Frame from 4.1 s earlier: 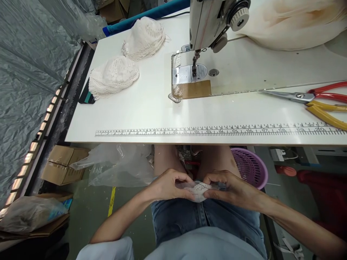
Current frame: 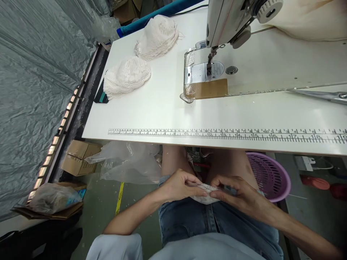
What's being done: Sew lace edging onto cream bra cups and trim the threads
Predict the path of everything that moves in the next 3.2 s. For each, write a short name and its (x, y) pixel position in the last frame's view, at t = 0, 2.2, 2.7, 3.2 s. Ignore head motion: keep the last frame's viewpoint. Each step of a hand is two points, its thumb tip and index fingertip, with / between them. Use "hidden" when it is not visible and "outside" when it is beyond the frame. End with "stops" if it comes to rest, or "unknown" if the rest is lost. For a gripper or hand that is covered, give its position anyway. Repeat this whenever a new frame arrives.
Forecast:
scissors with red and yellow handles: (344, 97) (344, 97) (307, 156) (278, 202)
left hand: (210, 195)/(207, 193) (214, 193)/(213, 185) (216, 198)/(215, 187) (213, 200)/(214, 192)

